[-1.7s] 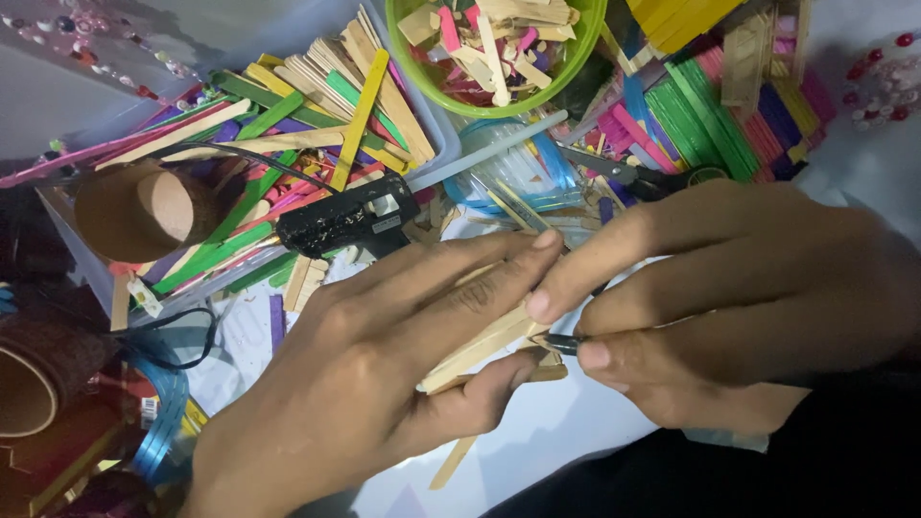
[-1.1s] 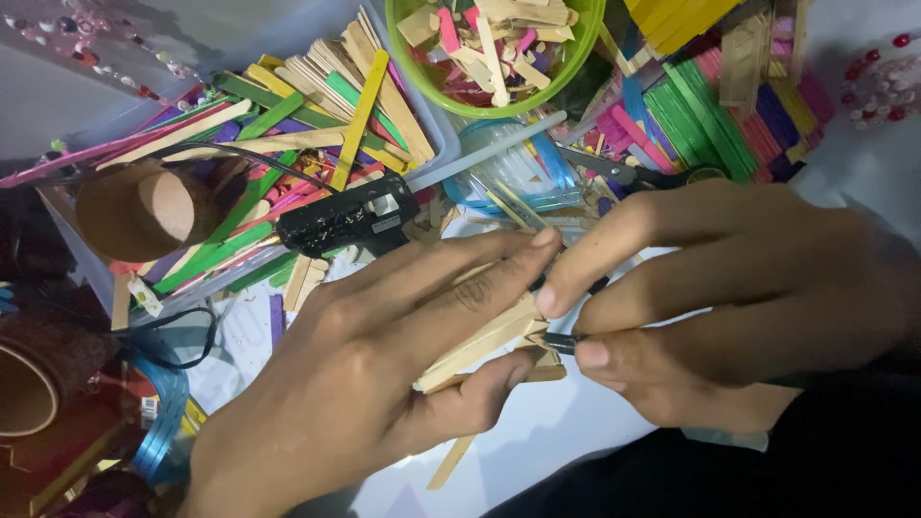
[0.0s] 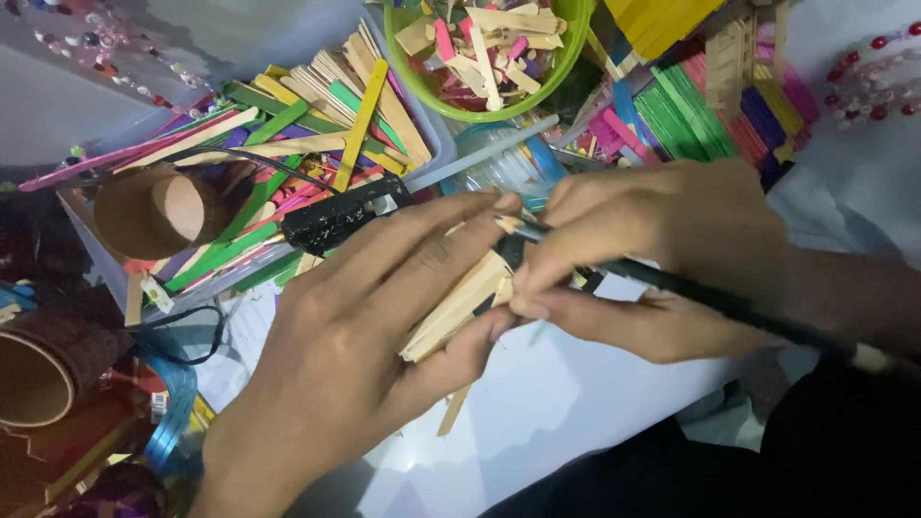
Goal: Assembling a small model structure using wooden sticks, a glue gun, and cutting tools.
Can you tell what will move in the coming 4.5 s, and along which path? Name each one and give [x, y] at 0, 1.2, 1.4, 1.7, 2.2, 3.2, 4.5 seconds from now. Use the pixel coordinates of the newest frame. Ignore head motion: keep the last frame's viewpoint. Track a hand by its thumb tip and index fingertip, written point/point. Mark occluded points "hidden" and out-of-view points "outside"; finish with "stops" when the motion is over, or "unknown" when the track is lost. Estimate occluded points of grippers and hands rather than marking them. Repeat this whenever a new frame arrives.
plain wooden craft stick: [468, 374] [471, 306] [439, 293] [471, 297] [455, 245] [484, 221] [527, 256]
dark green pencil: [705, 295] [709, 273] [639, 247] [570, 218] [634, 226] [712, 276] [759, 235]
clear plastic ruler: hidden hidden hidden hidden [547, 227] [551, 269] [636, 239]
small wooden stick model: [455, 308] [392, 360] [383, 368] hidden hidden hidden hidden
left hand: [507, 316]/[503, 224] [469, 339]/[471, 314] [438, 319]/[441, 302] [475, 312]/[485, 285] [454, 277]/[463, 236] [473, 248]/[515, 199] [526, 276]/[535, 256]
right hand: [519, 298]/[515, 294] [528, 266]/[500, 247] [549, 208]/[536, 188] [580, 196]/[546, 194] [587, 237]/[580, 202] [642, 302]/[583, 261] [584, 269]/[573, 214]

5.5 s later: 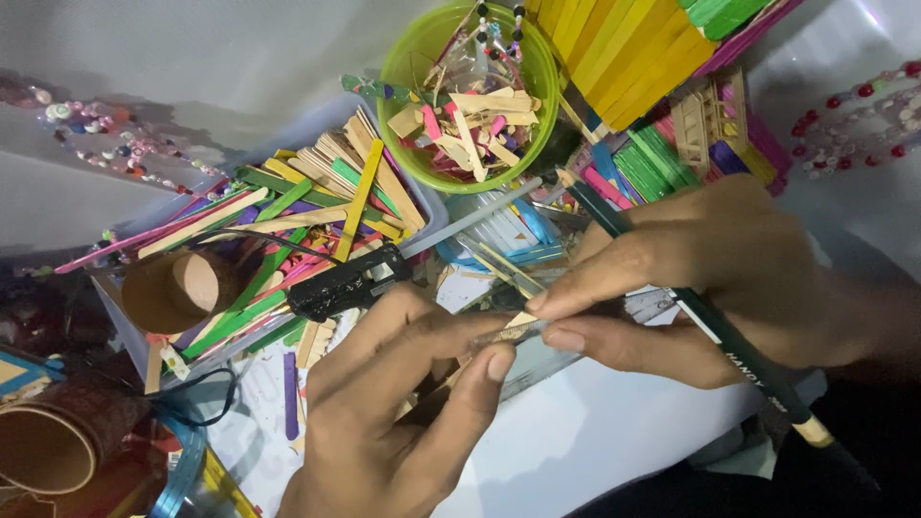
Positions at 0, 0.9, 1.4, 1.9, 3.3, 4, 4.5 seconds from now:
plain wooden craft stick: [482, 350] [477, 358] [464, 356] [470, 352] [476, 329] stops
dark green pencil: [702, 312] [697, 314] [747, 266] [738, 307] [716, 270] [714, 270] [721, 260]
clear plastic ruler: [590, 317] [588, 318] [577, 311] [550, 320] stops
left hand: [500, 359]/[508, 316] [500, 363]/[512, 319] [496, 352]/[507, 314] [502, 350]/[509, 308] [495, 332]/[510, 299] stops
right hand: [552, 337]/[538, 299] [554, 345]/[538, 299] [648, 284]/[575, 243] [632, 344]/[576, 330] [548, 308]/[533, 303] [558, 309]/[542, 303] [567, 302]/[551, 298]

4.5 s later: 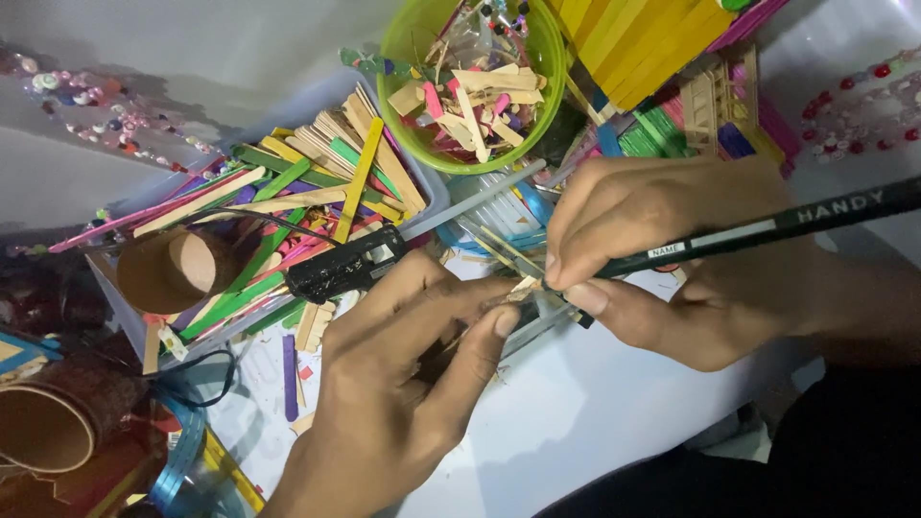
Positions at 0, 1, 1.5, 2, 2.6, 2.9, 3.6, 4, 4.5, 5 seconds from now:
plain wooden craft stick: [482, 312] [487, 309] [490, 308] [418, 279] [429, 315] [431, 344] [421, 350] [403, 321] [400, 232] [332, 276]
dark green pencil: [741, 237] [738, 252] [742, 262] [620, 312] [500, 360] stops
clear plastic ruler: [550, 298] [548, 299] [545, 301] [572, 281] [739, 295] hidden hidden hidden hidden hidden
black-handled scissors: hidden hidden hidden hidden [615, 226] [619, 223] [578, 184] [512, 204] [616, 98] [593, 211]
left hand: [501, 320]/[516, 281] [503, 317]/[516, 276] [503, 317]/[515, 279] [433, 301]/[442, 274] [427, 332]/[425, 340] [450, 353]/[430, 376] [450, 353]/[426, 357] [469, 360]/[419, 358] [392, 354]/[352, 335] [456, 312]/[448, 333]
right hand: [574, 283]/[558, 279] [568, 294]/[551, 286] [565, 294]/[547, 289] [590, 280]/[587, 271] [622, 236]/[565, 200] [669, 248]/[627, 205] [567, 323]/[558, 259] [482, 326]/[478, 273] [517, 184]/[542, 148] [493, 313]/[516, 272]

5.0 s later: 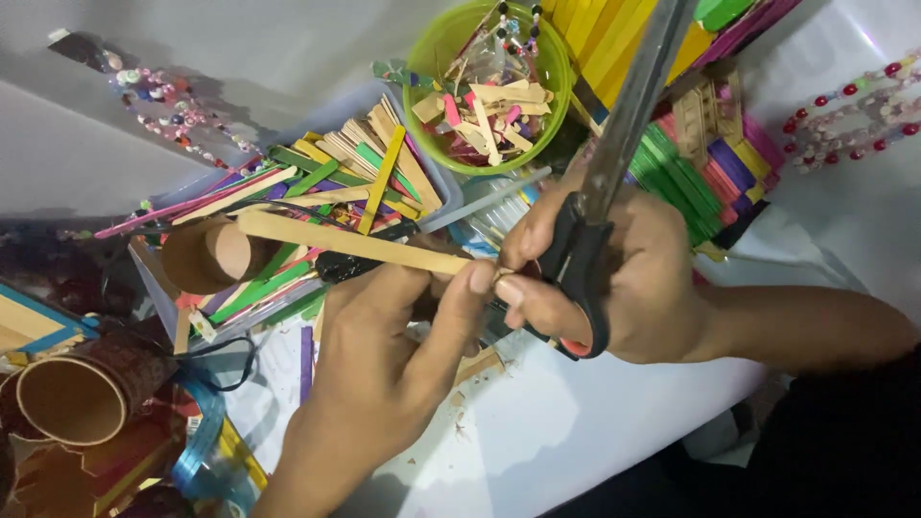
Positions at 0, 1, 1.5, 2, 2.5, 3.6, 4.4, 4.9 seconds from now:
plain wooden craft stick: [371, 248] [374, 278] [267, 270] [294, 265] [309, 260] stops
black-handled scissors: [597, 194] [596, 190] [517, 187] [481, 280] [488, 270] stops
left hand: [479, 280]/[469, 304] [466, 281]/[495, 307] [382, 253]/[406, 258] [394, 247]/[429, 277] [413, 241]/[448, 269] [419, 243]/[456, 269] stops
right hand: [510, 285]/[531, 247] [517, 284]/[534, 245] [506, 322]/[508, 252] [537, 423]/[492, 299] [539, 413]/[497, 295] [551, 413]/[502, 299] [549, 412]/[494, 296] [548, 415]/[501, 299]

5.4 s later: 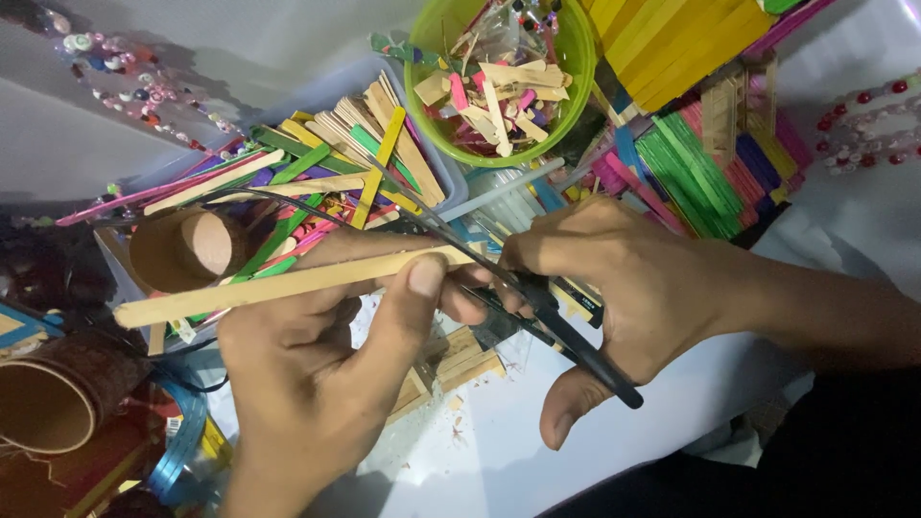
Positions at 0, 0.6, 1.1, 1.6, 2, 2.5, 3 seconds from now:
plain wooden craft stick: [296, 285] [294, 283] [294, 285] [292, 286] [289, 286] [320, 306] [310, 288]
black-handled scissors: [511, 282] [508, 279] [509, 278] [507, 275] [503, 273] [509, 271] [629, 218]
left hand: [429, 266]/[461, 285] [430, 261]/[461, 280] [429, 265]/[455, 278] [427, 263]/[456, 280] [429, 265]/[450, 289] [455, 292]/[472, 285] [466, 312]/[468, 312]
right hand: [562, 443]/[512, 303] [559, 436]/[515, 302] [556, 433]/[516, 303] [548, 431]/[523, 297] [546, 428]/[526, 301] [545, 426]/[536, 304] [713, 240]/[621, 180]

